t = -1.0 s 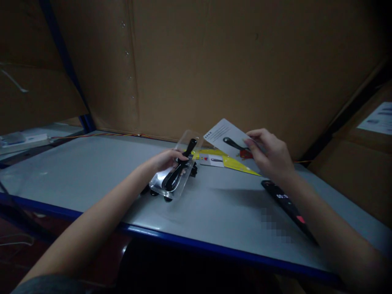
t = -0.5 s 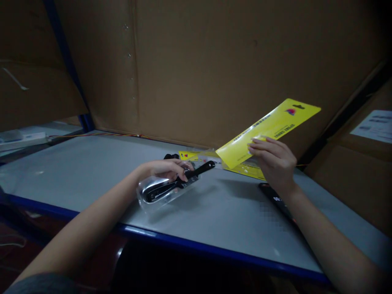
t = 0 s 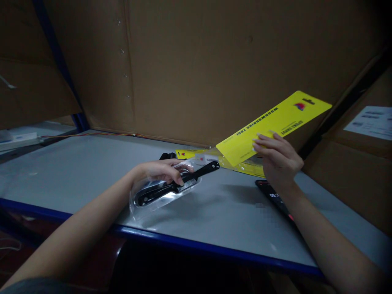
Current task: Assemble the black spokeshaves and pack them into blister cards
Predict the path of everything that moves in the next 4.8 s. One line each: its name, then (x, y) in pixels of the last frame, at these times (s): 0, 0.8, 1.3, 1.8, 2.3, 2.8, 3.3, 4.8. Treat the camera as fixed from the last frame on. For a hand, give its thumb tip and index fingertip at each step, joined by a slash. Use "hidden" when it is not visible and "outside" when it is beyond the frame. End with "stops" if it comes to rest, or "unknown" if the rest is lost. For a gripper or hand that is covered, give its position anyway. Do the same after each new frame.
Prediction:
clear blister with black spokeshave: (175, 184) (174, 187) (173, 195) (154, 208) hidden hidden hidden hidden
yellow backing card: (273, 127) (242, 146) (234, 159) (198, 178) (188, 159) (190, 158) (151, 148) (124, 159)
left hand: (181, 184)/(194, 173) (183, 180)/(195, 171) (195, 176)/(200, 176) (199, 177)/(205, 178) (195, 155)/(194, 151) (196, 159)/(191, 147) (162, 145)/(159, 133) (171, 166)/(161, 165)
right hand: (261, 152)/(253, 151) (242, 163)/(233, 160) (260, 144)/(265, 129) (229, 159)/(227, 143) (208, 169)/(200, 171) (192, 187)/(192, 188) (219, 162)/(216, 161) (214, 169)/(212, 170)

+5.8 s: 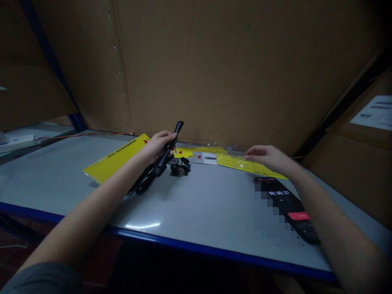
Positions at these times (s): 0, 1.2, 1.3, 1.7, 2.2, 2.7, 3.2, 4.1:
black spokeshave: (169, 145) (168, 155) (167, 155) (168, 156) (162, 154) (159, 155) (169, 160) (190, 173)
metal spokeshave blade: hidden hidden hidden hidden hidden hidden (191, 149) (195, 168)
left hand: (177, 136)/(174, 141) (177, 149)/(176, 149) (176, 150)/(175, 150) (173, 150)/(174, 149) (168, 147)/(170, 148) (167, 148)/(168, 147) (176, 152)/(180, 154) (194, 171)/(198, 162)
right hand: (243, 157)/(243, 159) (211, 169)/(209, 166) (200, 167)/(199, 165) (187, 168)/(193, 168) (185, 161)/(187, 158) (173, 165)/(181, 161) (191, 151)/(194, 155) (194, 160)/(201, 178)

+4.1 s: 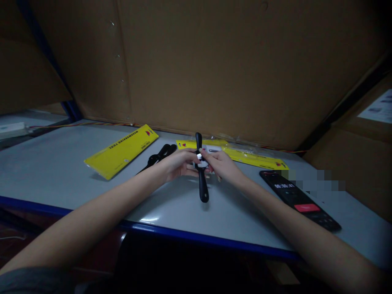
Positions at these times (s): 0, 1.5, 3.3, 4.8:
black spokeshave: (201, 164) (177, 150) (175, 151) (186, 160)
metal spokeshave blade: (202, 160) (179, 146) (178, 149) hidden
left hand: (201, 163)/(205, 154) (184, 150)/(181, 145) (180, 146)/(180, 143) (190, 164)/(192, 155)
right hand: (201, 151)/(207, 170) (205, 153)/(207, 160) (199, 152)/(199, 157) (197, 149)/(195, 142)

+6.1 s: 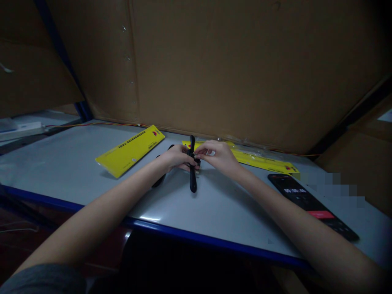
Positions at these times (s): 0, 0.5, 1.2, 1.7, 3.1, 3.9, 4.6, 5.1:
right hand: (197, 157)/(195, 156) (197, 156)/(192, 155) (199, 159)/(193, 156) (195, 157)/(196, 155) (197, 160)/(197, 155) (197, 157)/(203, 159) (201, 158)/(196, 160) (201, 160)/(195, 161)

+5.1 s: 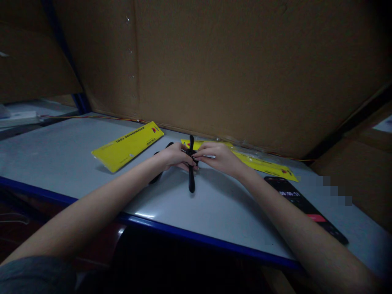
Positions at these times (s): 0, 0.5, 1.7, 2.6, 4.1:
left hand: (200, 166)/(198, 157) (199, 164)/(198, 154) (197, 165)/(197, 153) (199, 164)/(196, 153) (199, 164)/(193, 150)
right hand: (199, 158)/(193, 160) (196, 155)/(195, 154) (199, 147)/(195, 159) (199, 148)/(199, 157) (197, 157)/(196, 158)

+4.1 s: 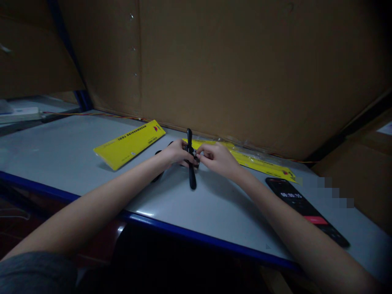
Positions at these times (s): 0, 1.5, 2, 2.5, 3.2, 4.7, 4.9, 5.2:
black spokeshave: (191, 158) (192, 157) (188, 152) (188, 154) (193, 160) (215, 163) (215, 161) (212, 146)
clear plastic blister: (250, 154) (250, 154) (250, 154) (248, 151) (244, 146) hidden hidden hidden
left hand: (200, 164)/(194, 149) (201, 159)/(198, 146) (197, 146)/(192, 140) (198, 149)/(193, 143) (201, 145)/(199, 149) (216, 148)/(220, 151) (219, 163)/(217, 150) (212, 156)/(213, 141)
right hand: (199, 157)/(198, 158) (205, 145)/(206, 143) (236, 154)/(239, 146) (247, 162)/(245, 151) (259, 159)/(256, 143) (218, 149)/(222, 141) unknown

